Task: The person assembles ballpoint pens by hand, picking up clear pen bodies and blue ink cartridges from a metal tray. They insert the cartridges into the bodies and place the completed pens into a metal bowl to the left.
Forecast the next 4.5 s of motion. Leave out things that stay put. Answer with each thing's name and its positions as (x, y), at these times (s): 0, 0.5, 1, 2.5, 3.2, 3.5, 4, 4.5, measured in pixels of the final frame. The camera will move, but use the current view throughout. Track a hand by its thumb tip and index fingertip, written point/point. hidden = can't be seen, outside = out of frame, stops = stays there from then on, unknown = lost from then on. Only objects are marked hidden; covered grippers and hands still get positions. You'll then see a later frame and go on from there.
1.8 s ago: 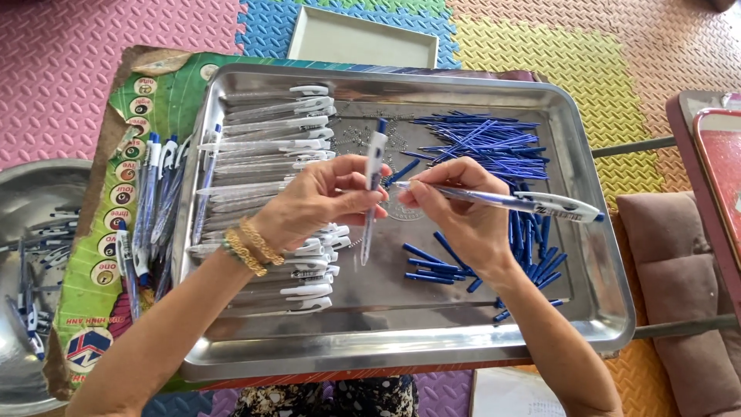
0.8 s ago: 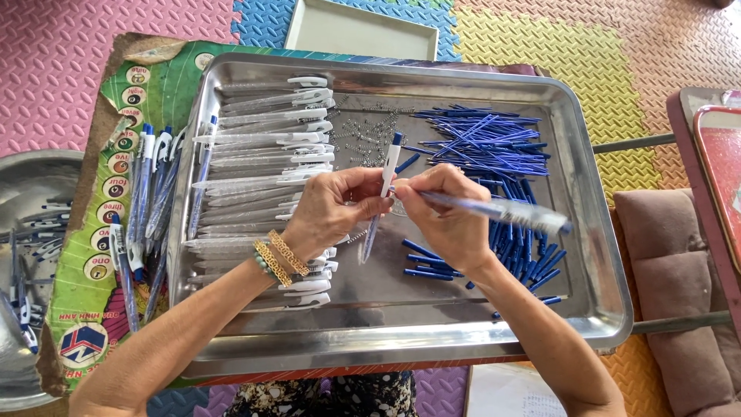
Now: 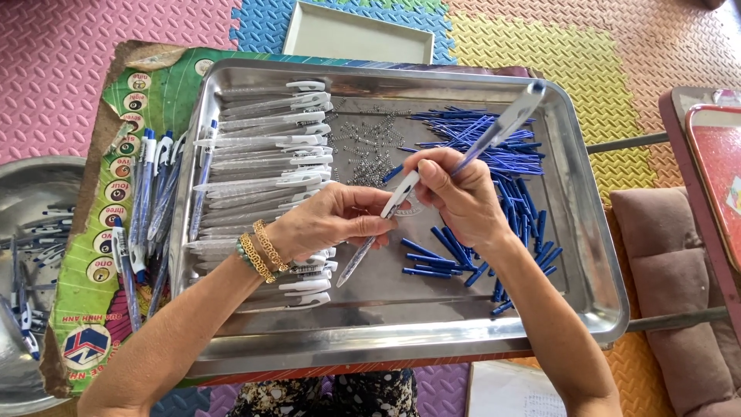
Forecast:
clear ballpoint pen with white clip and blue button: (486, 139) (647, 95) (497, 120) (574, 105) (562, 109) (547, 126) (471, 170) (461, 187)
clear pen body with white clip: (379, 227) (372, 242) (366, 234) hidden hidden hidden hidden hidden
clear pen body with white clip: (141, 186) (141, 186) (141, 186) hidden (126, 190) (107, 163) (322, 192) (358, 204)
blue plastic pen plunger: (459, 147) (570, 127) (422, 169) hidden hidden hidden hidden hidden
blue plastic pen plunger: hidden hidden hidden hidden (148, 137) (140, 120) (339, 114) (374, 140)
left hand: (390, 228)/(405, 206) (385, 243)/(401, 229) (380, 233)/(395, 211) (185, 91)/(188, 73) (135, 178)/(136, 191) (131, 166)/(137, 165) (340, 185)/(349, 152) (368, 213)/(382, 182)
right hand: (425, 166)/(410, 166) (596, 99)/(587, 119) (458, 140)/(445, 147) (545, 115)/(555, 106) (525, 114)/(515, 114) (551, 109)/(502, 130) (407, 181)/(408, 171) (380, 192)/(392, 184)

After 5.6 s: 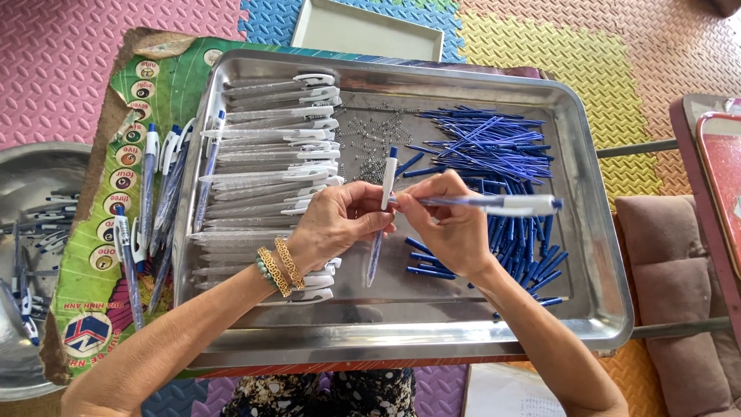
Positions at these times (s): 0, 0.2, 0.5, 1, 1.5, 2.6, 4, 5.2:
clear ballpoint pen with white clip and blue button: (477, 203) (429, 267) (516, 186) (506, 130) (539, 154) (481, 145) (524, 136) (521, 138)
clear pen body with white clip: (382, 217) (381, 216) (387, 222) (389, 252) (376, 216) (345, 106) hidden hidden
blue plastic pen plunger: (394, 152) (394, 149) (416, 155) (451, 182) hidden hidden hidden hidden
left hand: (395, 219)/(395, 199) (394, 216)/(395, 196) (400, 224)/(408, 206) (402, 256)/(416, 236) (387, 220)/(401, 208) (365, 132)/(356, 121) (195, 157)/(171, 125) (202, 150)/(202, 153)
right hand: (394, 198)/(405, 198) (390, 217)/(392, 224) (445, 173)/(430, 180) (491, 136)/(472, 167) (503, 162)/(498, 171) (455, 177)/(446, 184) (508, 138)/(505, 127) (500, 140)/(495, 136)

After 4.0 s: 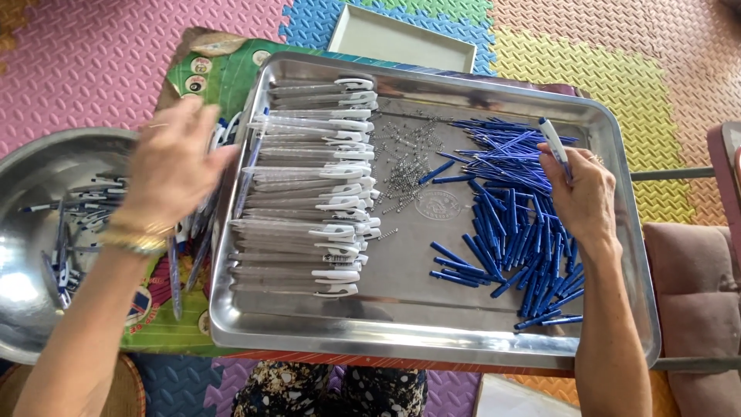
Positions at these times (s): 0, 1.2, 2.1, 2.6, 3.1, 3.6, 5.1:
clear ballpoint pen with white clip and blue button: (560, 156) (558, 158) (559, 163) (599, 166) (550, 208) (537, 222) (619, 124)
clear pen body with white clip: (248, 170) (254, 158) (235, 94) (299, 64) (417, 198) (422, 215) (412, 259)
blue plastic pen plunger: (265, 111) (274, 109) (244, 46) (287, 3) (437, 123) (442, 156) (547, 162)
left hand: (241, 155)/(222, 124) (246, 148)/(244, 152) (239, 101)/(240, 86) (304, 77)/(308, 61) (419, 192)/(435, 174) (430, 222)/(441, 193) (428, 259)/(445, 239)
right hand: (544, 157)/(541, 147) (537, 159)/(531, 154) (531, 163)/(517, 163) (570, 162)/(527, 175) (480, 201)/(479, 203) (445, 210)/(460, 204) (600, 134)/(565, 160)

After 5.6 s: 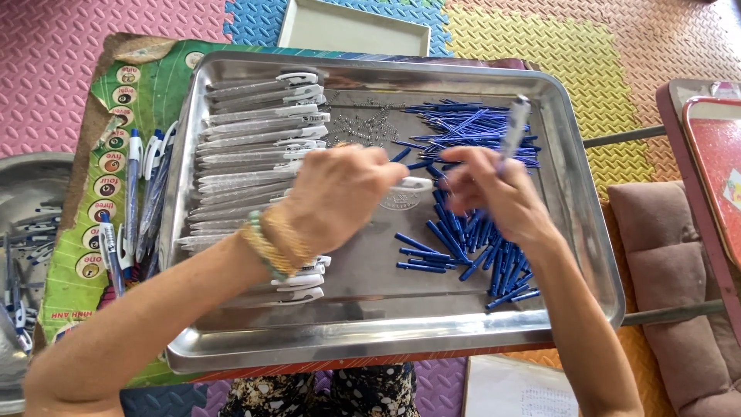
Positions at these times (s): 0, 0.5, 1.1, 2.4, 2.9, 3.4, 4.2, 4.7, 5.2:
clear ballpoint pen with white clip and blue button: (509, 145) (478, 135) (489, 130) (518, 117) (524, 114) (462, 158) (515, 174) (479, 195) (471, 199)
clear pen body with white clip: (370, 185) (316, 114) (271, 175) hidden hidden hidden hidden hidden hidden
clear pen body with white clip: (132, 186) (132, 186) (132, 186) (129, 194) (87, 171) (344, 167) (368, 215) stops
left hand: (382, 179)/(385, 184) (354, 140)/(346, 141) (268, 177)/(277, 172) (157, 184)/(137, 171) (101, 142)/(97, 138) (337, 170)/(326, 161) (379, 214)/(389, 189) (386, 219)/(390, 185) (392, 214)/(389, 187)
right hand: (469, 155)/(443, 160) (438, 167)/(425, 169) (481, 135)/(482, 140) (506, 124)/(502, 111) (491, 122)/(477, 131) (421, 176)/(404, 169) (462, 166)/(431, 189) (393, 199)/(401, 191) (386, 197)/(393, 192)

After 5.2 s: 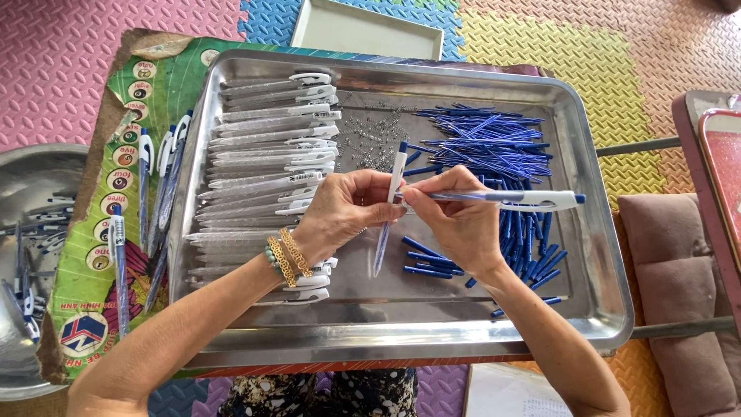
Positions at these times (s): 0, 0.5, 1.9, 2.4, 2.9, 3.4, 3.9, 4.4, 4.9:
clear ballpoint pen with white clip and blue button: (489, 198) (431, 275) (505, 133) (529, 127) (520, 131) (566, 110) (554, 118) (530, 125) (521, 156)
clear pen body with white clip: (390, 208) (383, 212) (374, 213) (341, 134) (293, 59) (288, 65) (276, 76) stops
clear pen body with white clip: (144, 185) (144, 185) (144, 185) (144, 185) (144, 185) (144, 185) (144, 185) (117, 196) (249, 191)
blue plastic pen plunger: (403, 147) (399, 145) (454, 159) hidden hidden hidden hidden hidden hidden
left hand: (408, 211)/(405, 184) (406, 208)/(401, 186) (390, 221)/(406, 199) (354, 156)/(361, 156) (306, 61)/(312, 61) (302, 74)/(300, 54) (173, 124)/(159, 97) (145, 190)/(143, 174) (282, 175)/(289, 153)
right hand: (403, 194)/(411, 188) (394, 218)/(392, 221) (474, 139)/(454, 148) (496, 125)/(474, 137) (487, 131)/(468, 143) (525, 116)/(520, 125) (527, 117)/(565, 100) (509, 129)/(499, 137) (487, 146)/(472, 155)

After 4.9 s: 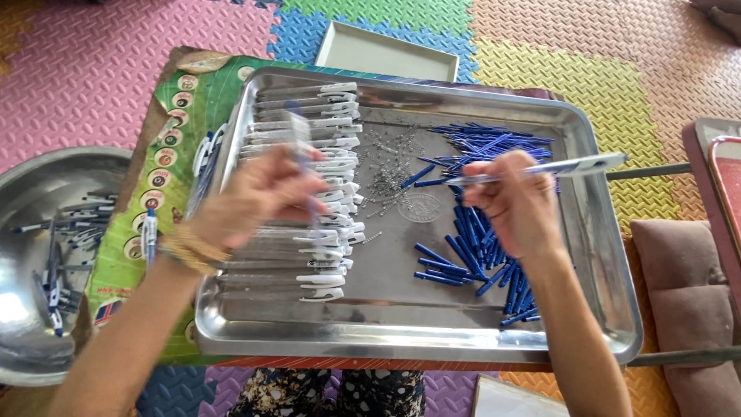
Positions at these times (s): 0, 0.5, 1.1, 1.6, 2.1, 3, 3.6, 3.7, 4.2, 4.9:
clear ballpoint pen with white clip and blue button: (538, 171) (507, 210) (496, 215) (437, 286) (499, 166) (601, 153) (596, 147) (593, 146) (582, 147) (591, 148)
clear pen body with white clip: (308, 180) (402, 217) (402, 219) (396, 222) (403, 239) (375, 231) (327, 85) (326, 65) (303, 115) (303, 115)
blue plastic pen plunger: (292, 107) (419, 160) (415, 160) (415, 164) (461, 168) (550, 176) (547, 176) (545, 176) (536, 178) (540, 172)
left hand: (313, 181)/(320, 161) (409, 227)/(415, 204) (415, 226)/(417, 202) (408, 225)/(407, 207) (417, 243)/(425, 227) (376, 230)/(385, 230) (354, 108)/(347, 99) (334, 76)/(323, 53) (287, 94)/(270, 76) (449, 230)/(452, 222)
right hand: (505, 161)/(491, 170) (423, 208)/(439, 202) (417, 207)/(428, 204) (408, 233)/(408, 237) (452, 185)/(436, 184) (583, 151)/(572, 158) (571, 151)/(565, 163) (569, 151)/(561, 162) (558, 152)/(551, 165) (576, 153)/(563, 164)

